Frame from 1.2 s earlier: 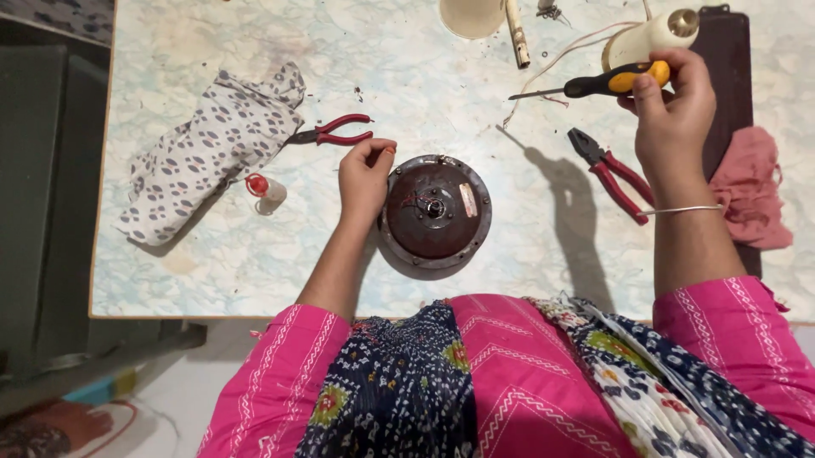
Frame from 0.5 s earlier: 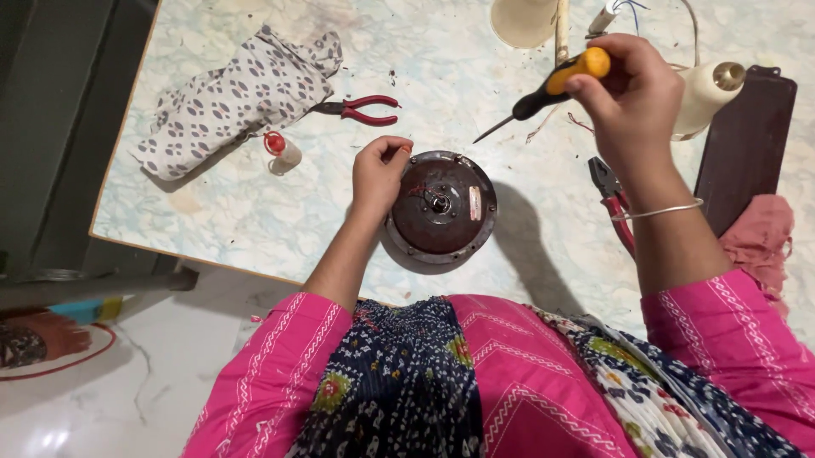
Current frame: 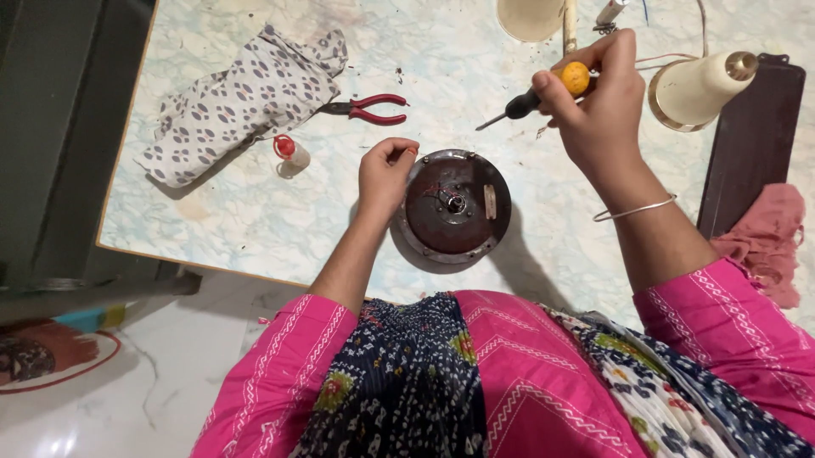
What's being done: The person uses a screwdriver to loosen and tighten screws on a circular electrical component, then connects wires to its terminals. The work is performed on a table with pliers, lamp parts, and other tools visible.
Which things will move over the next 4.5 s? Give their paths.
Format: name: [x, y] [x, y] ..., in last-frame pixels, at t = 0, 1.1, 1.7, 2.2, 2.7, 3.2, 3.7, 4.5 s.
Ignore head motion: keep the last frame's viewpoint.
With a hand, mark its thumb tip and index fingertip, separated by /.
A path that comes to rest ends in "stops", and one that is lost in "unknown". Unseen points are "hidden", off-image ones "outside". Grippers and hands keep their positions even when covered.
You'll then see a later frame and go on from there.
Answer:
yellow and black screwdriver: [535, 98] [508, 118] [498, 114] [492, 110] [497, 98] [490, 101] [501, 98] [495, 109]
left hand: [413, 150]/[417, 147] [411, 147]/[416, 144] [514, 143]/[490, 105] [512, 128]/[508, 93] [507, 117]/[502, 89] [517, 126]/[507, 77] [517, 119]/[511, 52] [518, 127]/[505, 86]
right hand: [539, 74]/[585, 70] [511, 92]/[550, 76] [484, 98]/[515, 82] [508, 109]/[501, 85] [489, 95]/[502, 69] [490, 99]/[513, 76] [508, 100]/[512, 71] [481, 89]/[529, 79]

